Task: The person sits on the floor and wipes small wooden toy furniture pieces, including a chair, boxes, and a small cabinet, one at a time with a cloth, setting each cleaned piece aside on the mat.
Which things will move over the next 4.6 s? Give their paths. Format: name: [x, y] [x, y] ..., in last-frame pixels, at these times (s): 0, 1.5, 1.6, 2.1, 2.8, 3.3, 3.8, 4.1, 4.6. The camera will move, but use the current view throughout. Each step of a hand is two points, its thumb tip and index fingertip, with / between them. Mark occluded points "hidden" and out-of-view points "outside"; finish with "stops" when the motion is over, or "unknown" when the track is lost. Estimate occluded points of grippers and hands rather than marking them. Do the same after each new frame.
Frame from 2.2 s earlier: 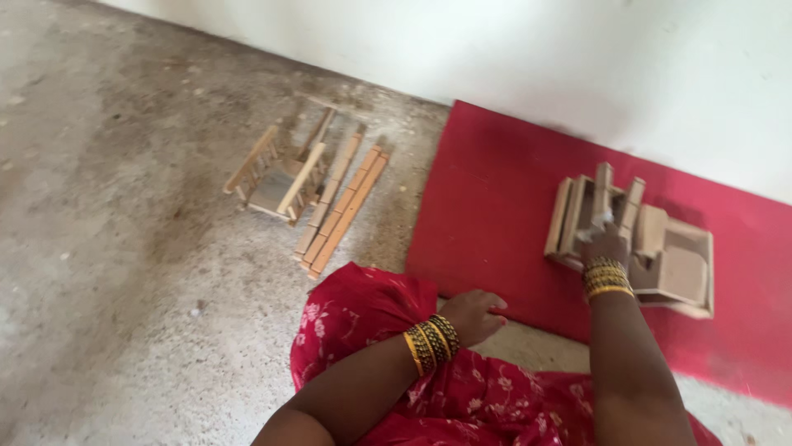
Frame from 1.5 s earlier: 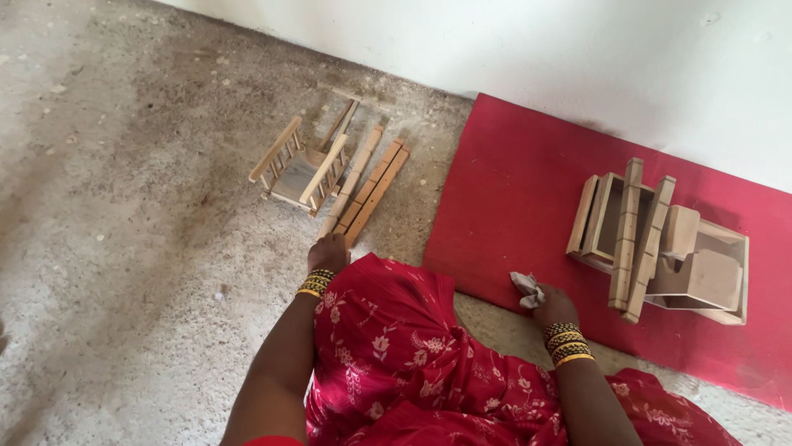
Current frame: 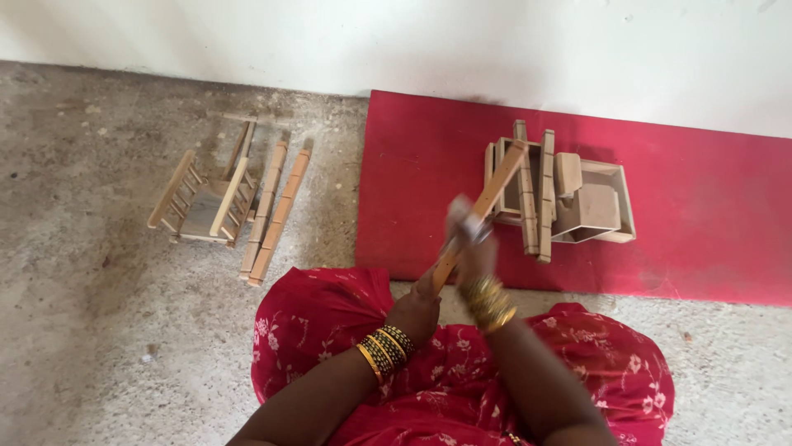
small grey-white cloth: [465, 221] [466, 272] [466, 273] [465, 271] [442, 231] [437, 254] [539, 224] [489, 230] [468, 283]
zigzag-carved wooden stick: [485, 204] [538, 183] stops
orange-brown grooved wooden stick: [280, 217] [280, 217] [280, 217] [286, 215] [468, 212] [476, 219] [545, 179] [555, 189] [555, 189]
left hand: [438, 301]/[428, 268] [273, 261]/[265, 258] [270, 265]/[260, 256] [294, 267]/[278, 257] [433, 300]/[417, 280] [436, 307]/[420, 277] [438, 326]/[436, 310] [432, 317]/[431, 308] [277, 266]/[252, 254]
right hand: [463, 211]/[457, 220] [468, 283]/[468, 258] [470, 282]/[470, 258] [464, 278]/[466, 249] [447, 225]/[442, 228] [433, 245]/[427, 246] [534, 223]/[558, 203] [481, 243]/[485, 234] [472, 294]/[473, 274]

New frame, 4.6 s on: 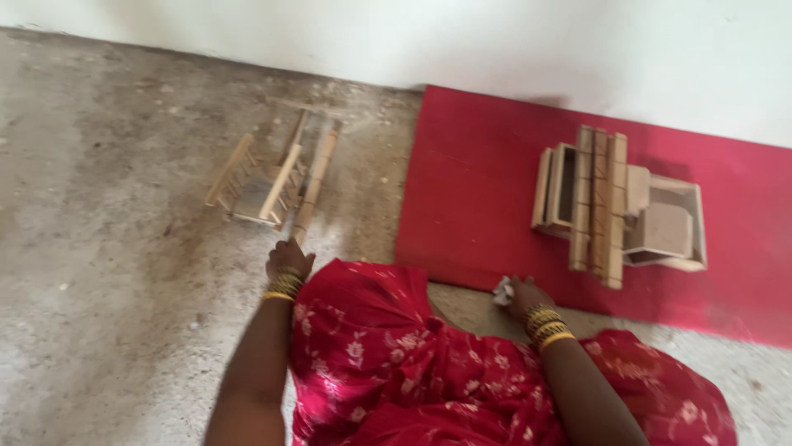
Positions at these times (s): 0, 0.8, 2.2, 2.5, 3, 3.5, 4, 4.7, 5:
wooden toy cart with railings: [256, 188] [256, 188] [256, 188] [256, 188] [262, 179] [330, 165] [438, 226] [436, 223] [437, 215]
small grey-white cloth: [502, 291] [487, 256] [607, 211] [518, 258] [507, 286] [506, 284] [537, 227] [501, 243] [434, 220]
pale grooved wooden stick: [314, 186] [437, 161] [595, 188] [588, 203] stops
left hand: [315, 251]/[293, 237] [424, 251]/[434, 249] [489, 310]/[479, 300] [499, 314]/[494, 301] [300, 199]/[251, 185] [320, 152]/[312, 160] [403, 207]/[420, 229] [422, 231]/[421, 248] [426, 241]/[421, 259]
right hand: [505, 304]/[510, 283] [501, 242]/[487, 248] [604, 217]/[617, 200] [519, 258]/[524, 247] [505, 306]/[520, 268] [500, 304]/[517, 264] [536, 218]/[532, 227] [518, 213]/[510, 220] [433, 226]/[435, 217]

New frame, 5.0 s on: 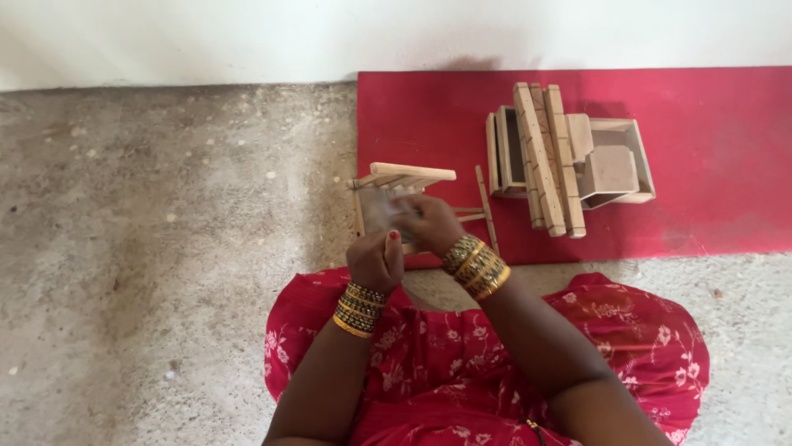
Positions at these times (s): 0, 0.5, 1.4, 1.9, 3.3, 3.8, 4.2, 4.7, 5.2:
wooden toy cart with railings: [396, 204] [400, 203] [400, 212] [395, 209] [392, 212] [220, 195] [225, 208] [222, 187] [223, 211]
small grey-white cloth: [398, 208] [388, 209] [452, 218] [400, 183] [444, 213] [464, 232] [470, 233] [458, 229] [437, 231]
left hand: [393, 232]/[393, 250] [402, 239]/[400, 253] [403, 239]/[401, 254] [400, 239]/[401, 252] [386, 206]/[379, 219] [215, 193]/[224, 197] [240, 209]/[254, 215] [247, 178]/[213, 175] [538, 208]/[501, 199]
right hand: [399, 214]/[399, 205] [394, 219]/[407, 207] [459, 217]/[468, 217] [404, 192]/[398, 164] [456, 224]/[448, 208] [470, 248]/[463, 229] [478, 248]/[477, 230] [452, 239]/[437, 233] [425, 267]/[424, 232]

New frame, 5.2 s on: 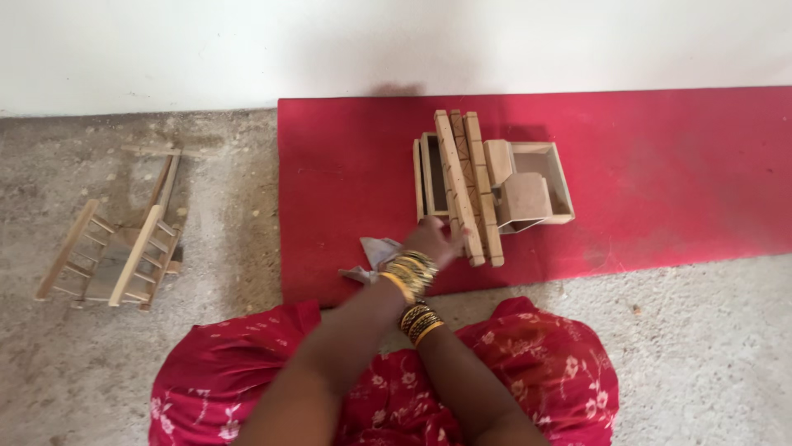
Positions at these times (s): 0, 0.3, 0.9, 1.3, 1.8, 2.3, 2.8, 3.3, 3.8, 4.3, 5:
small grey-white cloth: [374, 259] [377, 261] [397, 257] [321, 235] [378, 231] [336, 238] [405, 236] [405, 255] [395, 267] [498, 215] [402, 274]
orange-brown grooved wooden stick: [484, 188] [484, 188] [484, 188] [484, 188] [484, 188] [484, 188] [484, 188] [484, 188] [484, 188] [482, 175] [314, 225]
pale grooved wooden stick: [459, 188] [455, 176] [316, 248] [271, 230] [296, 239] [279, 245] [299, 245] [197, 242] [201, 251] [194, 255] [194, 255]
left hand: [468, 232]/[435, 224] [457, 234]/[437, 226] [270, 222]/[281, 231] [259, 200]/[280, 187] [263, 206]/[287, 189] [271, 227]/[278, 195] [243, 210]/[256, 225] [140, 289]/[159, 277] [154, 302]/[172, 299] [227, 230]/[239, 228] [243, 195]/[264, 195]
right hand: [363, 299]/[361, 261] [357, 296]/[347, 263] [408, 273]/[403, 255] [327, 235]/[325, 214] [367, 243]/[360, 216] [318, 255]/[326, 239] [392, 244]/[403, 241] [403, 262]/[401, 231] [405, 258]/[402, 239] [502, 223]/[518, 213] [403, 277]/[410, 252]

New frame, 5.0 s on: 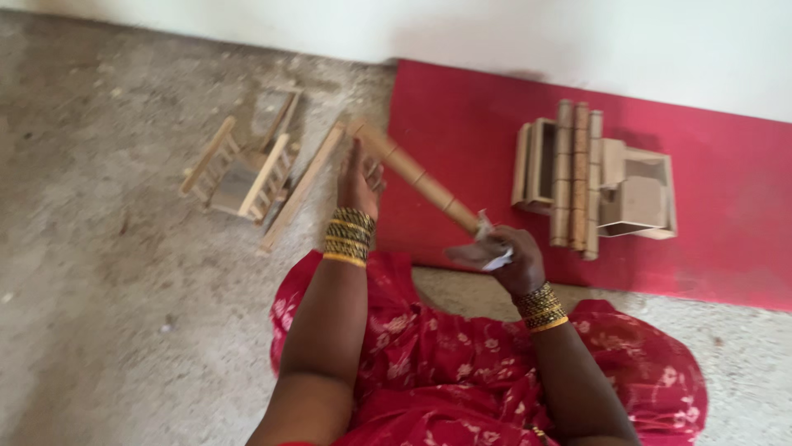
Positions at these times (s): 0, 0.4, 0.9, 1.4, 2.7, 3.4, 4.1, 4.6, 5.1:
small grey-white cloth: [480, 250] [490, 238] [411, 216] [398, 195] [397, 204] [437, 206] [445, 220] [416, 204] [406, 200]
orange-brown grooved wooden stick: [423, 183] [417, 209] [406, 199] [449, 229] [443, 216] [418, 204] [417, 205] [409, 201] [459, 219]
left hand: [355, 143]/[365, 147] [359, 148]/[366, 152] [357, 162]/[370, 150] [385, 161]/[391, 180] [382, 167]/[374, 174] [373, 169]/[385, 180] [372, 167]/[372, 190] [380, 179]/[385, 164] [393, 180]/[400, 168]
right hand: [479, 253]/[494, 231] [488, 228]/[484, 229] [411, 218]/[414, 189] [389, 194]/[400, 165] [395, 201]/[400, 182] [440, 217]/[441, 191] [444, 219]/[440, 204] [401, 220]/[408, 196] [390, 207]/[399, 194]

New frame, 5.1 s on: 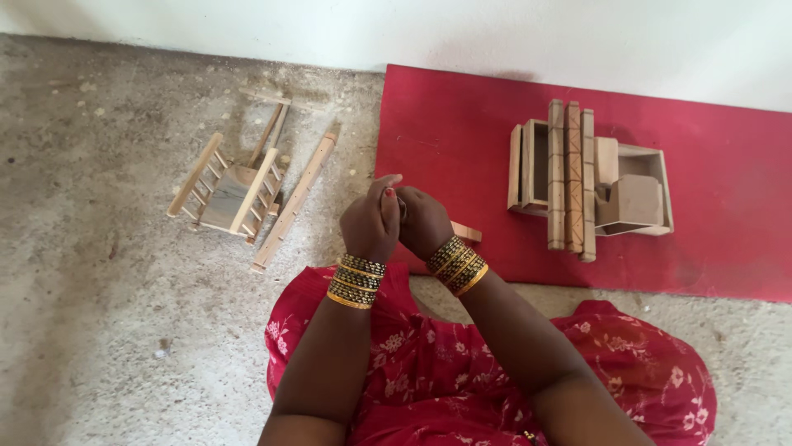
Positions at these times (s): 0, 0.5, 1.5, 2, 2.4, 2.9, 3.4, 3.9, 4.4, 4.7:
small grey-white cloth: [402, 208] [442, 242] [454, 268] [539, 220] [492, 239] [455, 229] [420, 229] [378, 206] [405, 218] [441, 249]
orange-brown grooved wooden stick: [457, 229] [397, 169] [292, 184] [282, 196] stops
tan grooved wooden stick: [556, 173] [556, 173] [556, 173] [552, 165] [471, 166] [401, 211] [398, 212] [371, 202] [390, 215] [400, 224]
left hand: [388, 191]/[394, 177] [435, 198]/[416, 187] [293, 193]/[287, 190] [363, 184]/[357, 176] [386, 172]/[373, 167] [345, 156]/[366, 154] [345, 164]/[358, 151] [360, 180]/[369, 149] [383, 205]/[399, 161] [353, 159]/[376, 164]
right hand: [386, 217]/[394, 202] [430, 239]/[443, 238] [441, 278]/[449, 246] [530, 218]/[552, 214] [480, 247]/[481, 234] [457, 210]/[459, 209] [404, 231]/[408, 219] [371, 218]/[387, 181] [389, 240]/[395, 230] [416, 246]/[432, 243]

